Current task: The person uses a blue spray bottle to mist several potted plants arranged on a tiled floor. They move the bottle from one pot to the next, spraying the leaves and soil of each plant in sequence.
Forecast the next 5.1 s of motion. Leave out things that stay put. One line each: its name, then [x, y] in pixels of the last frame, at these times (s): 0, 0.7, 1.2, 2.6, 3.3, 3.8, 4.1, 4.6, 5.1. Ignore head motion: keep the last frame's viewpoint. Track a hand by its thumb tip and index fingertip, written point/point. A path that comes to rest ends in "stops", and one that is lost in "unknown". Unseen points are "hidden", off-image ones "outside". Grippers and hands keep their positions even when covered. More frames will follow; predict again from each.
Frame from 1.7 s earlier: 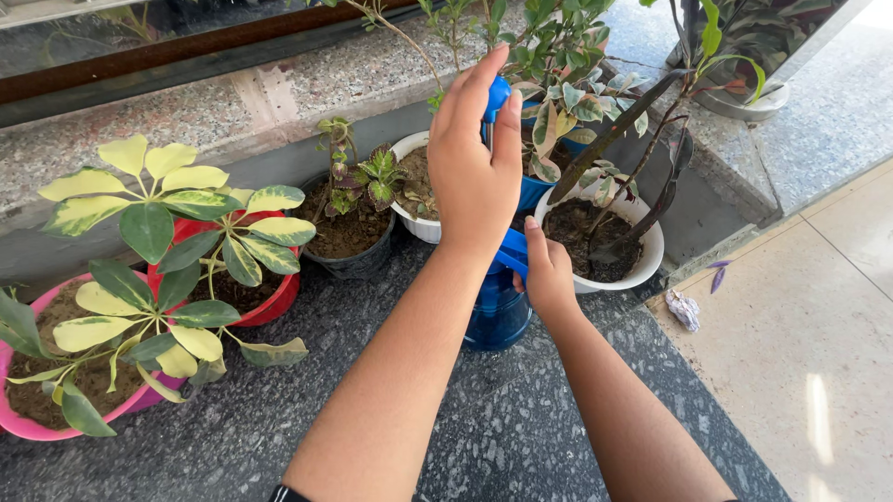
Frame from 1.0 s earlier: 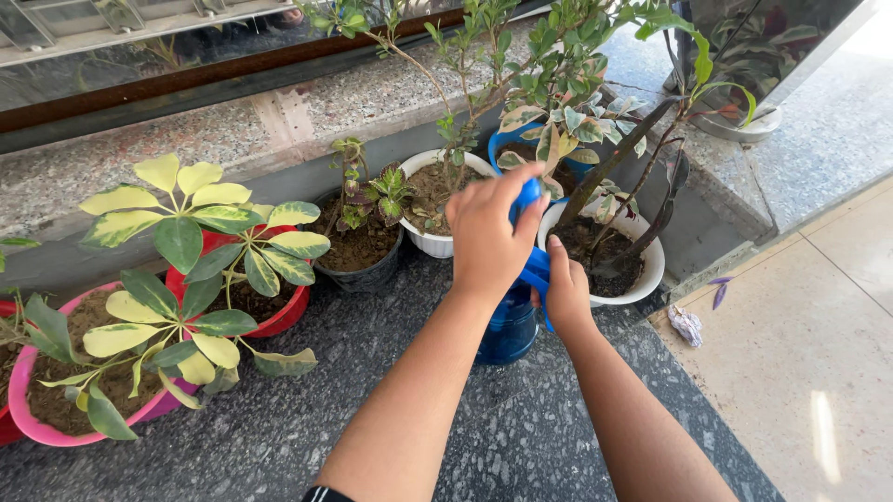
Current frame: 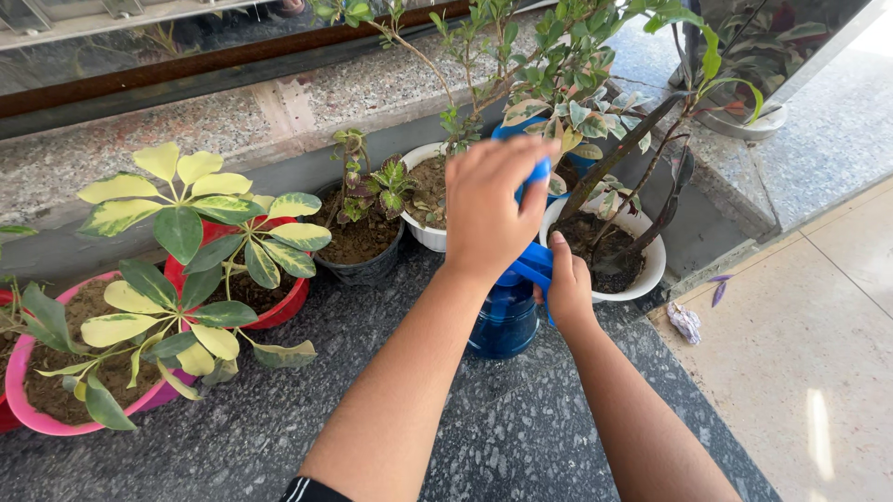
blue pump spray bottle: [509, 290] [518, 297] [480, 303] [529, 332] [525, 329] [516, 333] [507, 326] [518, 326] [520, 323]
left hand: [543, 177]/[553, 148] [537, 254]/[543, 230] [471, 285]/[482, 234] [567, 275]/[551, 295] [578, 285]/[560, 303] [590, 290]/[566, 311] [585, 288]/[567, 301] [584, 283]/[562, 304] [573, 286]/[558, 294]
right hand: [560, 236]/[536, 275] [572, 256]/[542, 282] [516, 258]/[498, 290] [559, 261]/[550, 271] [569, 268]/[559, 282] [589, 270]/[572, 278] [583, 271]/[570, 275] [579, 265]/[564, 274] [569, 273]/[560, 282]

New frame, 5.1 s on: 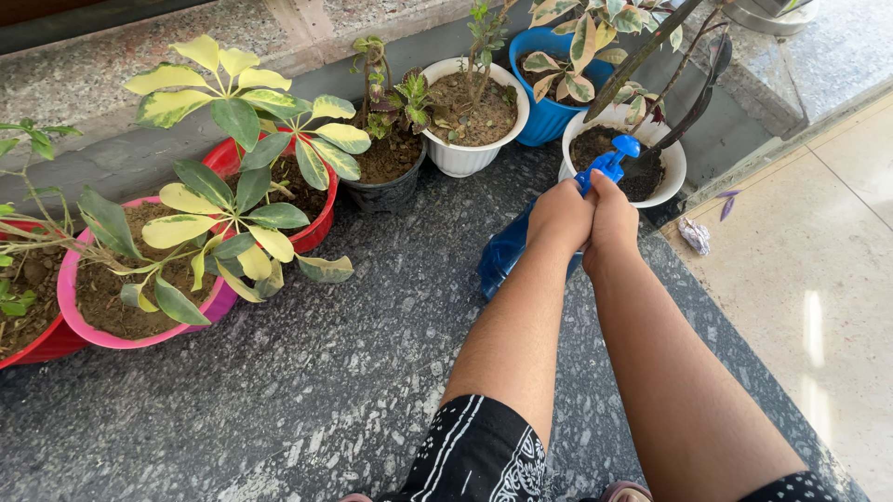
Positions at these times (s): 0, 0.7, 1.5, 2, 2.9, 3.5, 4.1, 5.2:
blue pump spray bottle: [547, 229] [544, 225] [553, 221] [552, 224] [539, 170] [541, 162] [540, 159] [534, 190]
left hand: [601, 186]/[583, 199] [605, 189]/[586, 202] [610, 188]/[588, 202] [610, 184]/[594, 198] [580, 108]/[567, 141] [580, 78]/[558, 108] [578, 81]/[556, 111] [585, 127]/[553, 178]
right hand: [599, 171]/[587, 183] [603, 174]/[589, 189] [608, 170]/[592, 195] [609, 167]/[593, 195] [576, 99]/[574, 119] [580, 69]/[565, 93] [584, 67]/[565, 84] [575, 113]/[558, 149]

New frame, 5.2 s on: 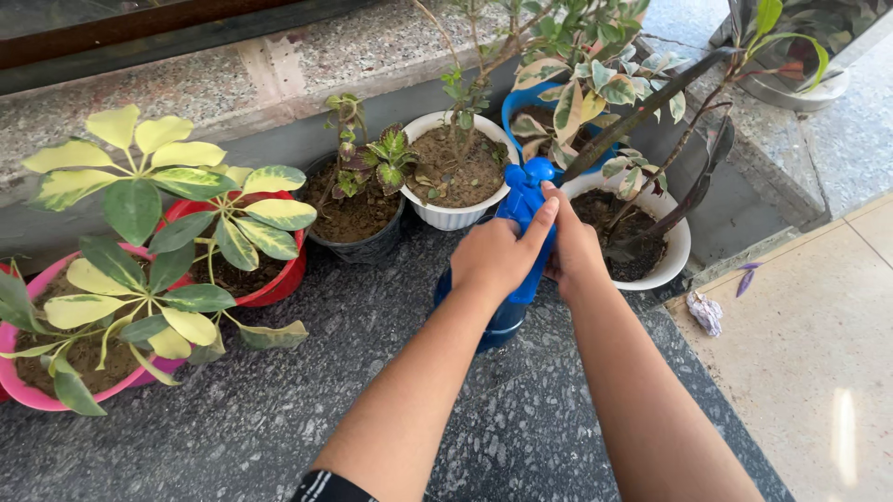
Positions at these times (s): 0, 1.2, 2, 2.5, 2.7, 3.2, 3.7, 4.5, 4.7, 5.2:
blue pump spray bottle: [502, 265] [482, 293] [486, 289] [513, 231] stops
left hand: [554, 208]/[523, 254] [521, 226]/[522, 194] [512, 214]/[516, 186] [535, 199]/[523, 226] [548, 204]/[529, 224] [537, 186]/[532, 188] stops
right hand: [550, 188]/[535, 220] [518, 240]/[501, 263] [518, 230]/[495, 256] [562, 171]/[531, 194] [564, 160]/[537, 180] [563, 151]/[538, 173] [571, 142]/[545, 160] [560, 145]/[538, 164] [565, 143]/[543, 157] [549, 154]/[537, 165]

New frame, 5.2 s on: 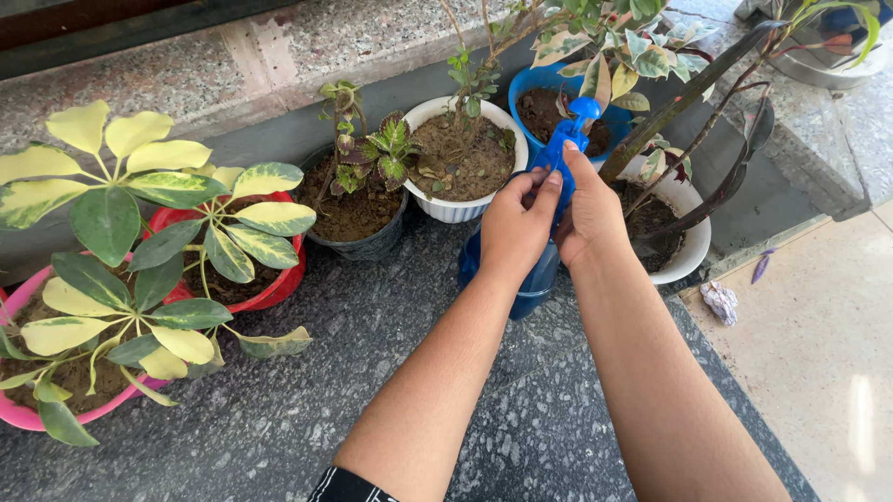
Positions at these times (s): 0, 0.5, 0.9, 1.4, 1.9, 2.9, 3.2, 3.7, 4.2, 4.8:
left hand: [559, 176]/[550, 177] [585, 149]/[554, 208] [569, 163]/[544, 201] [575, 165]/[546, 204] [563, 167]/[535, 202] [562, 167]/[541, 181] [557, 170]/[543, 199] [555, 170]/[551, 196] [559, 168]/[549, 207] [558, 170]/[548, 208]
right hand: [571, 144]/[555, 155] [609, 137]/[557, 155] [573, 149]/[553, 159] [577, 144]/[549, 155] [564, 155]/[545, 165] stops

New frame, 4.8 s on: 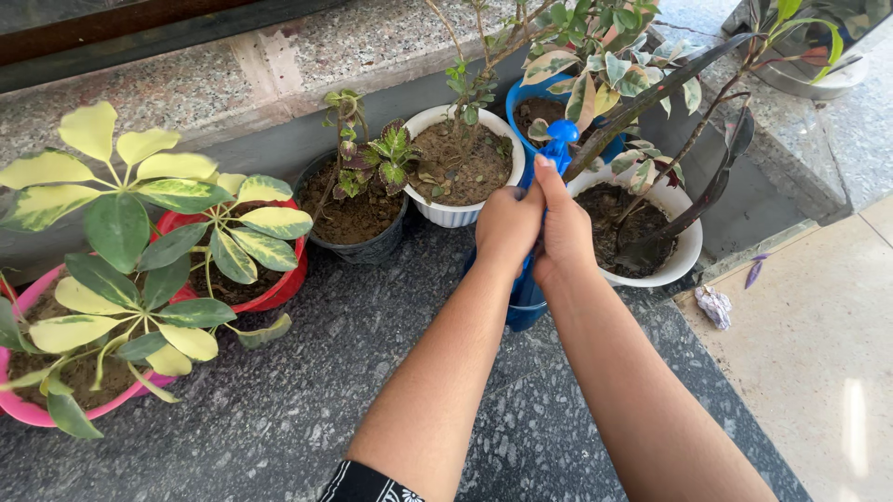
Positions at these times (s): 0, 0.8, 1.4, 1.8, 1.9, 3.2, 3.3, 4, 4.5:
blue pump spray bottle: [525, 237] [519, 237] [496, 244] [440, 258] [429, 280] [398, 339] [389, 350] [383, 352] [392, 341]
left hand: [545, 178]/[537, 214] [547, 180]/[533, 214] [519, 200]/[520, 223] [464, 223]/[468, 247] [448, 237]/[452, 261] [397, 307]/[345, 228] [389, 304]/[329, 221] [387, 172]/[389, 166] [400, 301]/[409, 273]
right hand: [545, 161]/[529, 173] [548, 163]/[526, 172] [517, 183]/[505, 196] [459, 211]/[451, 228] [440, 226]/[436, 241] [423, 277]/[416, 295] [423, 281]/[413, 293] [428, 279]/[425, 315] [450, 269]/[438, 291]

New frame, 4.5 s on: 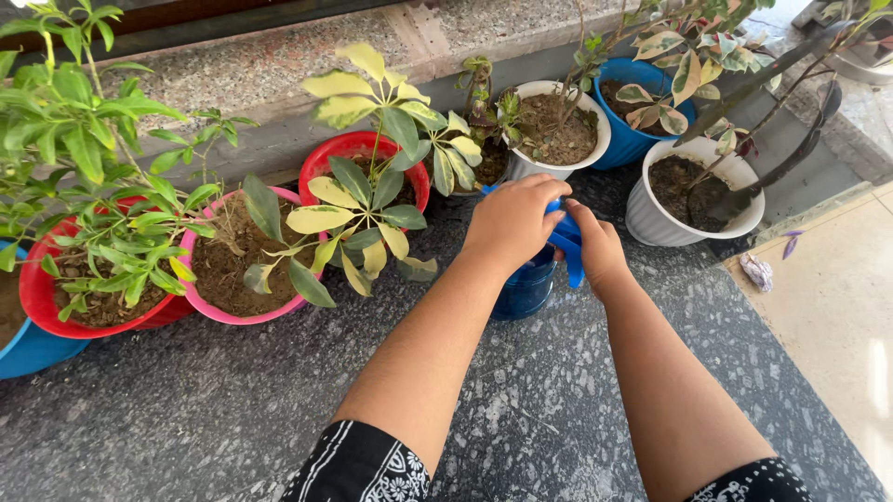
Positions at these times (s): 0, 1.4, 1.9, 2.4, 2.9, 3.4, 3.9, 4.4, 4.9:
blue pump spray bottle: [527, 259] [524, 259] [541, 249] [562, 224] [565, 220] [564, 228] [566, 218] [565, 226] [560, 216]
left hand: [558, 215]/[564, 194] [570, 158]/[591, 92] [575, 195]/[524, 168] [567, 152]/[540, 181] [602, 165]/[579, 186] [603, 157]/[563, 190] [601, 145]/[569, 191] [594, 164]/[572, 192] [602, 155]/[572, 192]
right hand: [576, 202]/[554, 226] [567, 202]/[541, 237] [579, 173]/[541, 198] [580, 144]/[551, 167] [581, 169]/[571, 173] [585, 167]/[566, 178] [589, 159]/[567, 178] [584, 172]/[572, 180] [584, 170]/[571, 179]

